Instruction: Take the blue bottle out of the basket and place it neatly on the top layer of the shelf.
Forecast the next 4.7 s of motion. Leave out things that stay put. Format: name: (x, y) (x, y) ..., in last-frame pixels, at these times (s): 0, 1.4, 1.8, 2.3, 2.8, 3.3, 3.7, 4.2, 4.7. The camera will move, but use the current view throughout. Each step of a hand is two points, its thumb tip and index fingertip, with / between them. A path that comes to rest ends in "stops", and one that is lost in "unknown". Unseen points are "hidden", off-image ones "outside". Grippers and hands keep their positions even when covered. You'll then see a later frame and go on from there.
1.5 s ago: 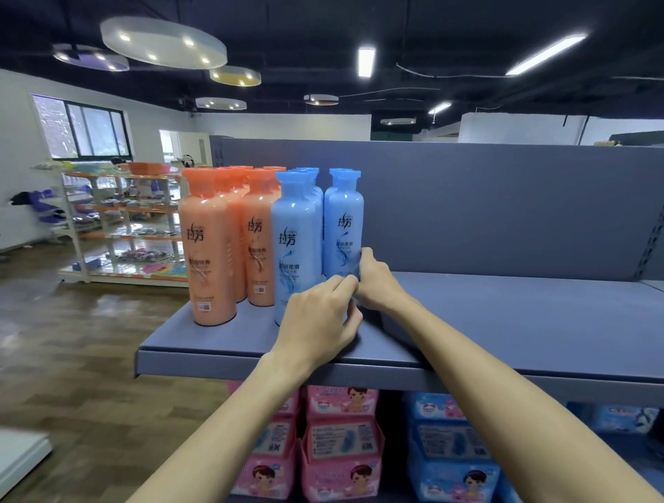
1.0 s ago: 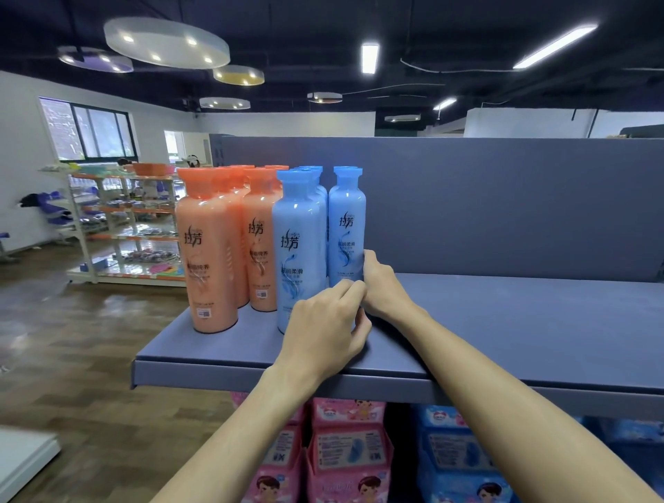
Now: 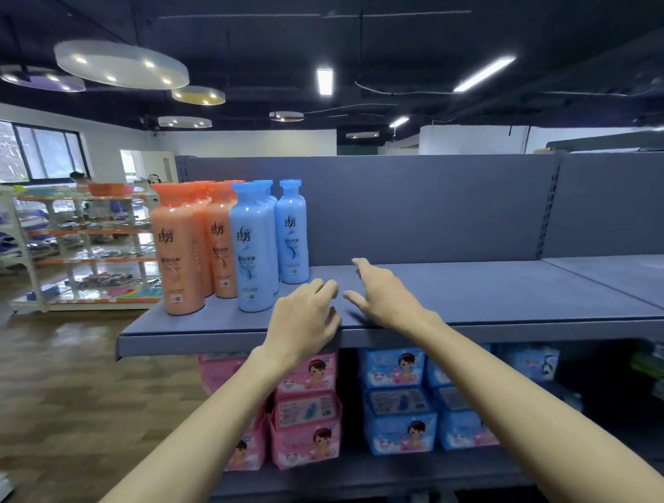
blue shampoo bottle: hidden outside outside outside outside (397, 433) (400, 357) (390, 285) (370, 257)
left hand: (332, 310)/(330, 299) outside outside outside outside/(353, 502) (370, 450)/(368, 429) (369, 378)/(368, 354) (363, 301)/(358, 285) (345, 272)/(342, 256)
right hand: (346, 292)/(356, 258) outside outside outside outside/(381, 476) (390, 421)/(393, 398) (397, 329)/(394, 313) (389, 239)/(380, 226) (368, 212)/(363, 200)

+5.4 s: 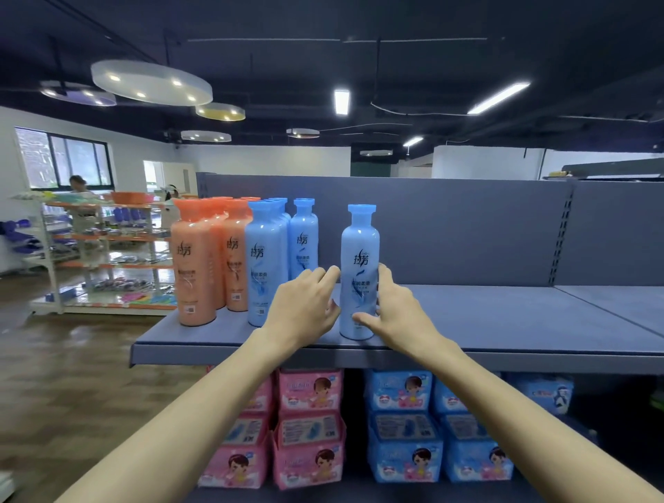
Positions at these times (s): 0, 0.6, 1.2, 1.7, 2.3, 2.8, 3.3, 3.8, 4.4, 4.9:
blue shampoo bottle: (359, 273) (313, 260) (306, 254) (302, 248) stops
left hand: (328, 301)/(327, 286) (278, 301)/(280, 286) (280, 299)/(282, 286) (289, 306)/(287, 286) (391, 373)/(395, 362) outside/(392, 489) outside outside outside outside
right hand: (353, 315)/(371, 269) (306, 297)/(324, 261) (301, 290)/(315, 263) (314, 294)/(334, 280) (421, 362)/(427, 333) (423, 495)/(424, 449) outside outside outside outside

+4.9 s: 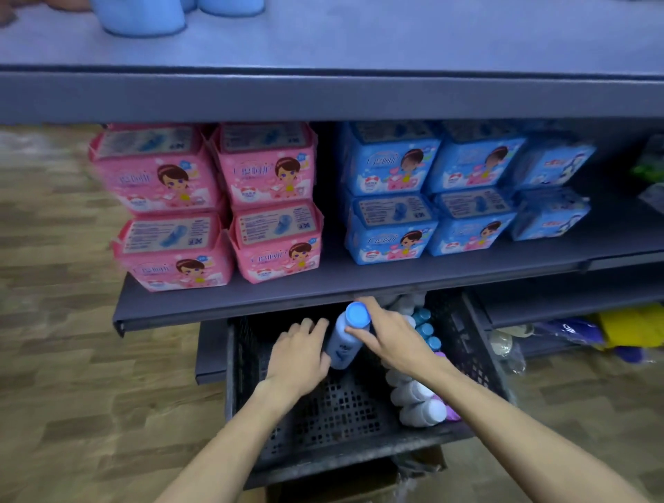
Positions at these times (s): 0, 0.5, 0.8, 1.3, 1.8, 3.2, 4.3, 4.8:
blue shampoo bottle: (347, 336) (376, 299) (417, 251) (519, 11) outside outside outside outside
left hand: (326, 349)/(325, 317) (348, 311)/(345, 279) (373, 257)/(368, 223) outside outside outside outside outside
right hand: (348, 327)/(355, 305) (378, 268)/(384, 229) (430, 188)/(435, 149) outside unknown

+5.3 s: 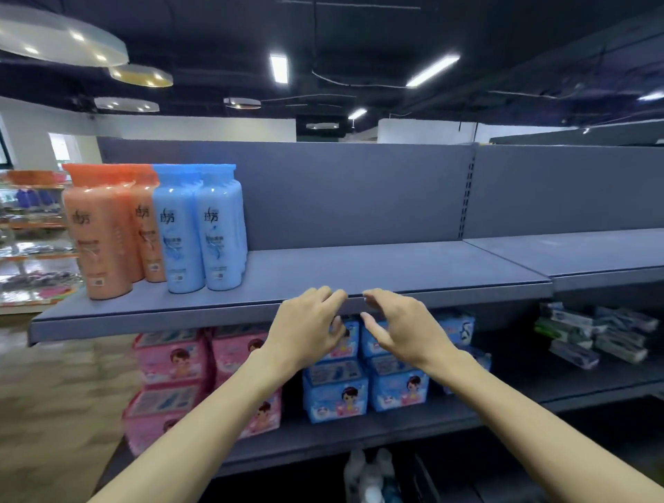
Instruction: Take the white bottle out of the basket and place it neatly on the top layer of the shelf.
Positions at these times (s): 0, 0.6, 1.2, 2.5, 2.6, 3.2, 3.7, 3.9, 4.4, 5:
white bottle with blue flower label: hidden outside outside outside outside outside (304, 497) (311, 466) (330, 401) (321, 255)
left hand: (335, 322)/(336, 306) (343, 436)/(343, 416) outside outside outside outside outside (298, 498)/(298, 474) (314, 418)/(313, 393) (304, 268)/(295, 256)
right hand: (363, 314)/(364, 293) (375, 416)/(379, 396) outside outside outside outside (304, 500)/(326, 470) (308, 467)/(331, 439) (322, 391)/(338, 365) (309, 224)/(322, 215)

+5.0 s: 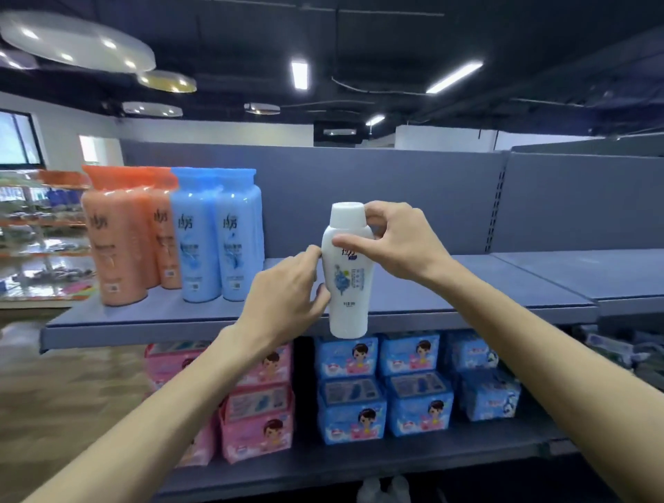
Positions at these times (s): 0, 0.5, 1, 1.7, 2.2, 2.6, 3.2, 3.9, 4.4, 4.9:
white bottle with blue flower label: (348, 272) (334, 250) (325, 244) (294, 222) (285, 221) stops
left hand: (325, 282)/(317, 268) (313, 266)/(310, 250) (288, 281)/(292, 268) (290, 263)/(294, 258) (296, 274)/(296, 266) (297, 275)/(296, 267) (299, 293)/(301, 281) (324, 365)/(324, 357) outside/(299, 494) outside
right hand: (334, 236)/(347, 226) (325, 228)/(338, 213) (319, 285)/(327, 264) (298, 257)/(302, 256) (301, 256)/(298, 255) (293, 245)/(304, 238) (336, 256)/(340, 245) (359, 342)/(364, 325) (357, 490)/(367, 463) outside

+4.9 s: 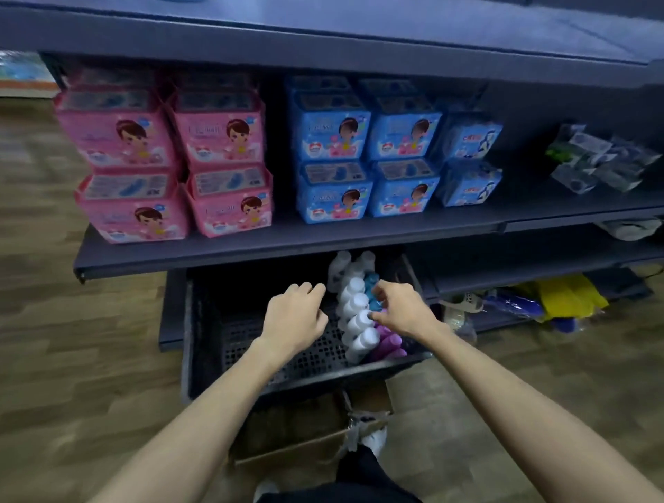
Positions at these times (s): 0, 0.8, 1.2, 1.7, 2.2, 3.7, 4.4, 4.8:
white bottle with blue flower label: (362, 345) (372, 335) (365, 341) (359, 288) (374, 139) outside outside outside
left hand: (318, 310)/(317, 300) (351, 319)/(342, 309) (335, 336)/(328, 327) (314, 287)/(312, 267) (319, 142)/(317, 115) outside outside outside
right hand: (368, 316)/(375, 301) (379, 330)/(366, 324) (375, 330)/(363, 323) (360, 281)/(361, 261) (353, 108)/(361, 83) outside outside outside

